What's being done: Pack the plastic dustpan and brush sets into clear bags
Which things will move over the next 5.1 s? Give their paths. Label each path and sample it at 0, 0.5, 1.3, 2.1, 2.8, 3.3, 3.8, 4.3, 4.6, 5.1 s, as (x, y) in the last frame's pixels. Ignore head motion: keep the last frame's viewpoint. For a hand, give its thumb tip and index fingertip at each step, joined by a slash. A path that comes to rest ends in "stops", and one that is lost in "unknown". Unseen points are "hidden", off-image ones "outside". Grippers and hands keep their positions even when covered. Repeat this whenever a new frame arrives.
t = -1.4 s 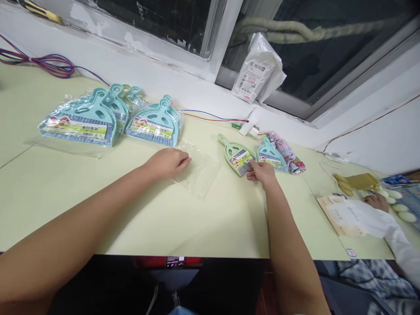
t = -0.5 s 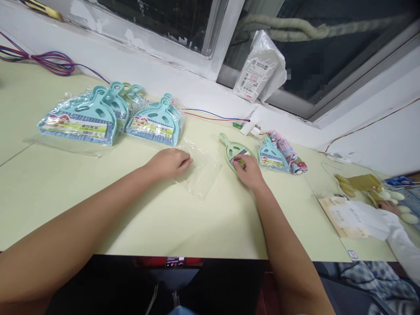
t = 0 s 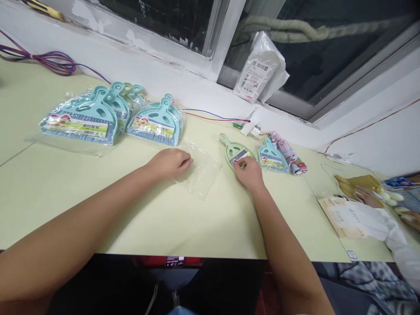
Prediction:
light green plastic dustpan: (237, 157) (237, 157) (236, 156) (230, 151) (226, 150) (224, 149) (217, 154) (212, 165) (206, 182) (203, 195)
green hand brush with gray bristles: (237, 153) (237, 153) (236, 154) (229, 150) (225, 148) (223, 148) (215, 153) (211, 163) (207, 179) (207, 187)
clear plastic bag: (199, 171) (199, 171) (200, 172) (196, 174) (191, 175) (187, 168) (172, 163) (152, 160) stops
colorful paper label card: (243, 164) (249, 170) (260, 183) stops
left hand: (192, 161)/(184, 170) (191, 160)/(183, 169) (198, 167)/(188, 167) (196, 176)/(188, 178) (189, 179)/(185, 184) (183, 165)/(182, 169) (181, 148)/(180, 148) (187, 142)/(190, 144) (191, 144)/(194, 150) (204, 152)/(203, 158)
right hand: (236, 163)/(238, 167) (252, 190)/(256, 192) (233, 169)/(232, 172) (230, 169)/(228, 172) (228, 169)/(227, 173) (228, 170)/(226, 173) (223, 174)/(222, 178) (218, 174)/(215, 170) (205, 172)/(203, 165) (205, 175)/(206, 170)

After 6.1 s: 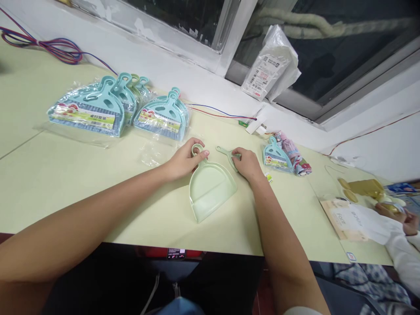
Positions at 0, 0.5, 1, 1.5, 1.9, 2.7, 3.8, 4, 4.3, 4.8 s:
green hand brush with gray bristles: (235, 160) (236, 160) (239, 160) (239, 160) (239, 160) (236, 160) (226, 179) (220, 186) (216, 187) (213, 187)
left hand: (211, 151)/(204, 148) (197, 137)/(195, 133) (173, 118)/(155, 127) (173, 125)/(162, 134) (173, 121)/(175, 118) (173, 124)/(176, 121) (203, 166)/(207, 164) (202, 164)/(203, 161) (201, 153)/(203, 149) (205, 158)/(200, 161)
right hand: (236, 157)/(232, 154) (238, 152)/(237, 154) (249, 154)/(265, 161) (256, 151)/(266, 159) (250, 150)/(250, 143) (238, 157)/(235, 152) (228, 169)/(227, 164) (222, 174)/(222, 170) (216, 176)/(215, 174) (213, 176)/(210, 172)

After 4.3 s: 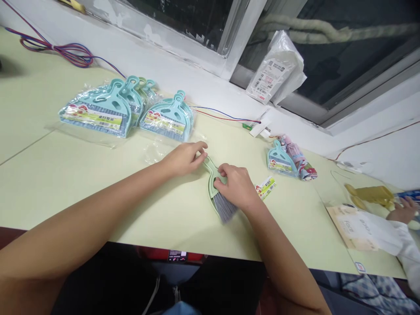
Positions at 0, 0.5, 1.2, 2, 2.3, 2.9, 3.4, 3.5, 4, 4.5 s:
light green plastic dustpan: (218, 192) (216, 193) (215, 192) (214, 188) (223, 162) (235, 163) (228, 166) stops
green hand brush with gray bristles: (219, 189) (217, 189) (215, 187) (214, 184) (221, 159) (232, 160) (226, 164) stops
clear plastic bag: (167, 152) (167, 152) (167, 152) (167, 152) (167, 152) (182, 164) (185, 164) (185, 164) (187, 166) (190, 166)
left hand: (205, 155)/(207, 151) (209, 159)/(204, 163) (208, 160)/(203, 164) (203, 161)/(206, 158) (196, 146)/(200, 144) (193, 152)/(181, 153) (191, 157)/(180, 158) (191, 158)/(180, 159) (190, 160)/(185, 161) (192, 158)/(190, 156)
right hand: (220, 178)/(218, 176) (217, 179)/(213, 174) (215, 177)/(211, 171) (214, 174)/(212, 169) (247, 152)/(251, 150) (248, 163)/(248, 165) (241, 166)/(240, 167) stops

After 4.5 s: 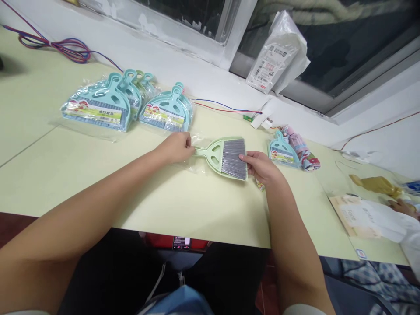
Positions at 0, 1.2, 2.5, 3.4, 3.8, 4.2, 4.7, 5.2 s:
clear plastic bag: (188, 157) (192, 154) (192, 160) (195, 162) (195, 162) (197, 163) (196, 161) (195, 151)
left hand: (192, 150)/(189, 148) (189, 144)/(188, 140) (191, 166)/(188, 166) (194, 164)/(195, 160) (192, 165)/(195, 168) (199, 158)/(202, 161) (207, 161)/(218, 160) (183, 132)/(177, 143)
right hand: (238, 157)/(240, 158) (243, 155)/(243, 156) (245, 156)/(246, 157) (243, 157)/(245, 158) (244, 157)/(245, 158) (243, 157)/(244, 158) (232, 160)/(231, 160) (234, 158)/(233, 157)

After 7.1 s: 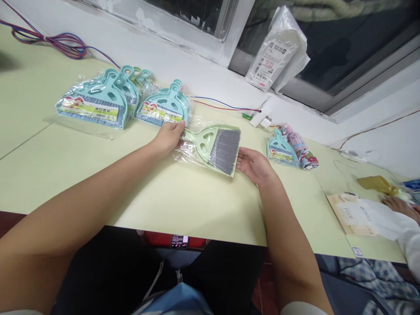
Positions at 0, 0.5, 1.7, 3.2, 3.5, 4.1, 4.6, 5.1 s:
light green plastic dustpan: (218, 149) (215, 150) (208, 154) stops
green hand brush with gray bristles: (215, 146) (212, 147) (206, 151) stops
colorful paper label card: hidden hidden (256, 174) (255, 178) (255, 179) (256, 183) (256, 184) (248, 172)
right hand: (238, 147)/(233, 152) (235, 152)/(234, 153) (255, 172)/(260, 165) (250, 158)/(251, 159) (254, 153)/(254, 152) (246, 165)/(247, 165) (249, 171)/(250, 169) (251, 153)/(252, 151)

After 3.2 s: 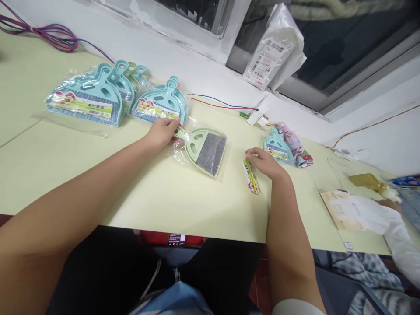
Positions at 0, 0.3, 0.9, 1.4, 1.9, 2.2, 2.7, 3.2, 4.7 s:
colorful paper label card: (251, 176) (251, 177) (253, 181) (253, 182) (245, 170) (239, 167) (235, 159) (230, 158) (232, 158)
right hand: (247, 156)/(248, 157) (251, 151)/(251, 150) (243, 163)/(244, 163) (246, 169)/(247, 168) (248, 151)/(249, 149) (245, 150)/(246, 150) (234, 151)/(236, 141) (230, 149)/(241, 142) (235, 145)/(245, 141)

